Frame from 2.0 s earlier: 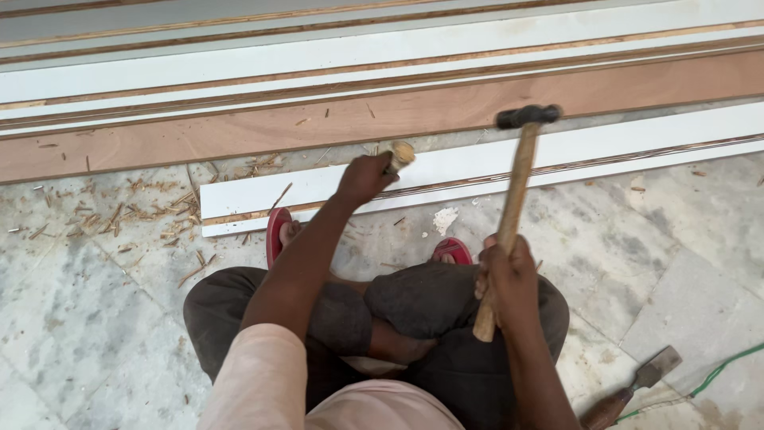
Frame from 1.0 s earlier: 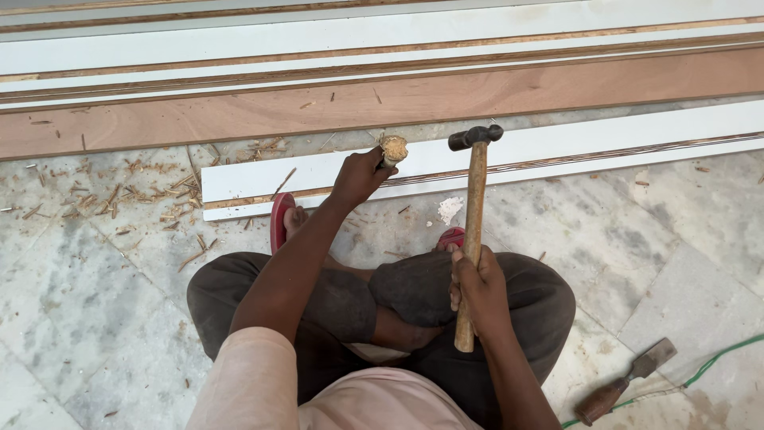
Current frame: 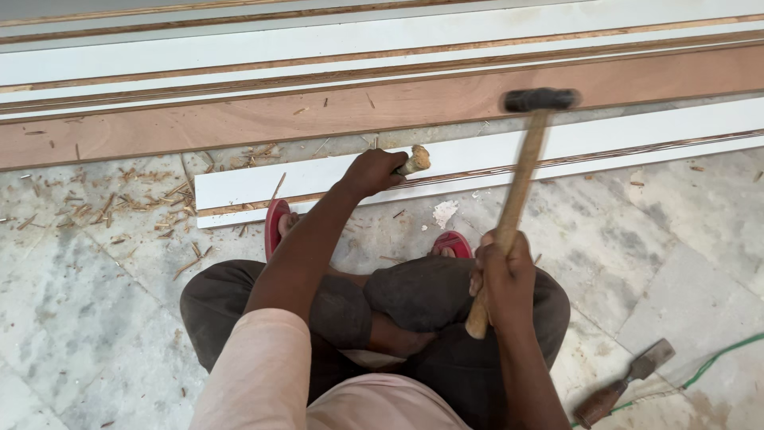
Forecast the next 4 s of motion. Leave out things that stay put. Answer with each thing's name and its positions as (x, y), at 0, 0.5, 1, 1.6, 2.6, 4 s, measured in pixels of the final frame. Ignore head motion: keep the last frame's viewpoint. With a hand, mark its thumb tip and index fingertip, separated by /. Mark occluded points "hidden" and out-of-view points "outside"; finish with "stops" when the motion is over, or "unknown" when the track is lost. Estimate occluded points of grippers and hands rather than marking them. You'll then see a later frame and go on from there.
ball-peen hammer with wooden handle: (517, 198) (520, 205) (485, 215) (492, 218) (523, 189) (497, 205)
chisel with pale mushroomed wooden handle: (399, 170) (404, 169) (404, 173) (389, 160) (386, 171) (376, 166)
left hand: (403, 181)/(399, 169) (406, 180)/(404, 169) (402, 184)/(400, 174) (397, 171)/(388, 159) (394, 181)/(384, 171) (382, 178)/(374, 166)
right hand: (486, 246)/(483, 247) (480, 241)/(475, 241) (457, 241)/(450, 248) (475, 240)/(474, 249) (461, 255)/(467, 247) (473, 236)/(475, 240)

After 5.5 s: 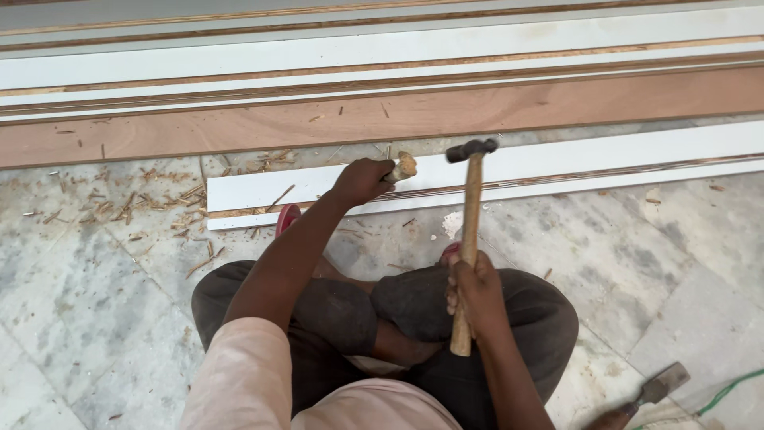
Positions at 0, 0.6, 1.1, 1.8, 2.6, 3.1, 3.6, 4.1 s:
ball-peen hammer with wooden handle: (469, 232) (476, 238) (503, 204) (494, 214) (485, 212) stops
chisel with pale mushroomed wooden handle: (388, 176) (411, 181) (361, 176) (382, 165) (381, 166) (402, 169) (412, 170) (404, 164)
left hand: (393, 188)/(389, 175) (411, 193)/(408, 183) (362, 183)/(366, 173) (395, 170)/(389, 162) (396, 172)/(395, 171) (418, 175)/(418, 171) (424, 178)/(418, 169) (419, 171)/(414, 167)
right hand: (452, 258)/(450, 263) (458, 264)/(461, 265) (485, 233)/(486, 235) (482, 225)/(481, 234) (471, 227)/(472, 235) stops

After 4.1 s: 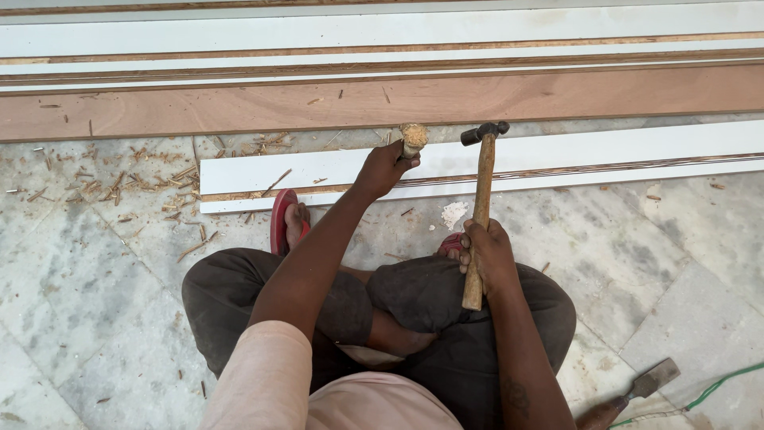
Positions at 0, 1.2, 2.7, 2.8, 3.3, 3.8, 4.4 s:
ball-peen hammer with wooden handle: (481, 205) (478, 209) (479, 233) (498, 226) (511, 226) (516, 226) (569, 205)
chisel with pale mushroomed wooden handle: (403, 153) (412, 158) (427, 159) (430, 159) (429, 161) (425, 164) (427, 168)
left hand: (418, 161)/(413, 157) (423, 167)/(416, 157) (431, 174)/(427, 163) (430, 175)/(426, 164) (427, 175)/(424, 164) (424, 179)/(423, 166) (425, 183)/(422, 171)
right hand: (467, 221)/(468, 229) (465, 236)/(464, 244) (457, 254)/(460, 259) (483, 249)/(481, 255) (500, 248)/(495, 247) (504, 245)/(502, 245) (520, 234)/(521, 233)

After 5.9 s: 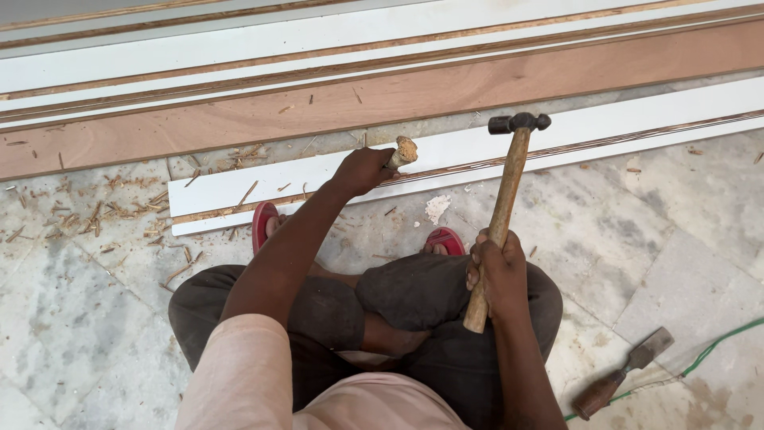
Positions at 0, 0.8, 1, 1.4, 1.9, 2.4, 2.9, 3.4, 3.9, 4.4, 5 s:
ball-peen hammer with wooden handle: (504, 210) (459, 229) (532, 193) (491, 212) (479, 214) (549, 197) (445, 224) (448, 227) (445, 224) (416, 245) (430, 237)
chisel with pale mushroomed wooden handle: (392, 161) (394, 167) (397, 163) (390, 164) (362, 160) (384, 162) (384, 160) (381, 162) (375, 161) (344, 183) (384, 153)
left hand: (399, 175)/(391, 161) (399, 177)/(393, 164) (400, 179)/(394, 168) (395, 181)/(389, 170) (370, 177)/(363, 166) (392, 179)/(386, 166) (391, 178)/(386, 163) (387, 179)/(382, 166) (385, 177)/(378, 166) (340, 186)/(341, 178) (393, 163)/(385, 156)
right hand: (481, 237)/(481, 239) (449, 250)/(448, 251) (494, 238)/(495, 233) (474, 241)/(474, 243) (461, 244)/(462, 245) (519, 232)/(518, 231) (430, 254)/(435, 255) (438, 258)/(439, 257) (435, 256)/(435, 255) (407, 260)/(412, 264) (417, 256)/(421, 260)

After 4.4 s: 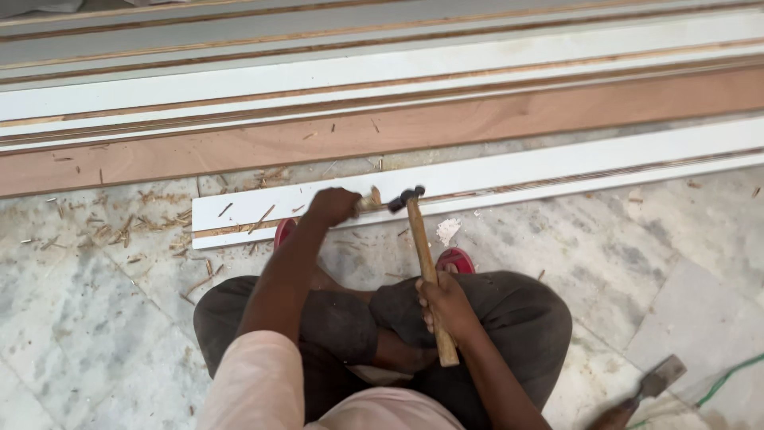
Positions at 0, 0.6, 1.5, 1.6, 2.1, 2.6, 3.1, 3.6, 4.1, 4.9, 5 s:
ball-peen hammer with wooden handle: (426, 263) (440, 256) (614, 176) (494, 209) (515, 201) (500, 211) (451, 244) (452, 247) (441, 265) (536, 206) (540, 202)
chisel with pale mushroomed wooden handle: (357, 204) (397, 177) (395, 182) (395, 182) (399, 183) (403, 187) (408, 189) (409, 191) (392, 205) (398, 187) (399, 187)
left hand: (353, 207)/(354, 200) (406, 186)/(398, 180) (405, 193)/(395, 185) (405, 193)/(395, 186) (406, 194)/(397, 187) (406, 199)/(404, 186) (410, 199)/(405, 190) (410, 204)/(406, 194) (395, 210)/(393, 204) (401, 199)/(399, 186) (402, 200)/(400, 185)
right hand: (418, 277)/(422, 282) (427, 273)/(430, 278) (520, 261)/(528, 250) (460, 259)/(471, 244) (466, 257)/(470, 251) (469, 250)/(471, 246) (434, 268)/(436, 264) (436, 270)/(442, 271) (431, 285)/(436, 285) (511, 237)/(511, 235) (514, 234)/(514, 233)

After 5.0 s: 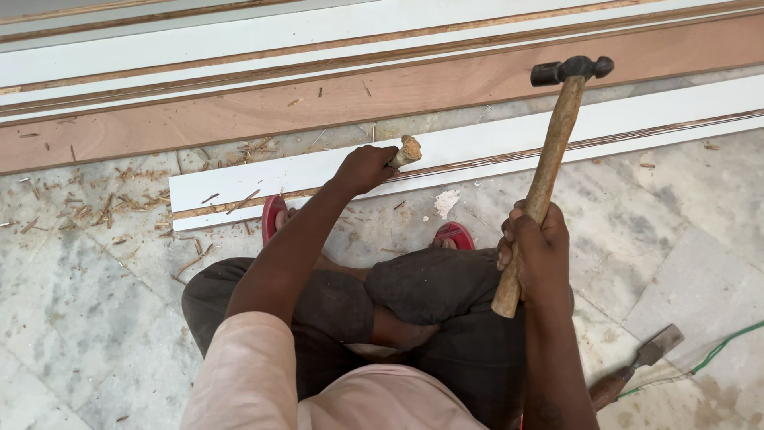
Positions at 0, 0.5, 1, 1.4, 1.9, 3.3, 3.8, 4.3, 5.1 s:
ball-peen hammer with wooden handle: (546, 177) (457, 220) (535, 180) (499, 190) (486, 198) (561, 164) (477, 200) (438, 213) (436, 225)
chisel with pale mushroomed wooden handle: (394, 160) (383, 171) (386, 160) (391, 164) (394, 166) (391, 167) (360, 154) (305, 150) (318, 145)
left hand: (397, 174)/(395, 158) (380, 179)/(377, 169) (390, 173)/(384, 162) (393, 176)/(391, 163) (397, 179)/(392, 169) (391, 180)/(390, 166) (366, 166)/(358, 151) (325, 153)/(327, 148) (333, 149)/(328, 137)
right hand: (517, 212)/(517, 210) (449, 245)/(448, 244) (511, 217)/(510, 211) (469, 233)/(475, 224) (456, 236)/(462, 230) (518, 228)/(525, 213) (464, 237)/(464, 232) (432, 219)/(431, 227) (430, 237)/(432, 240)

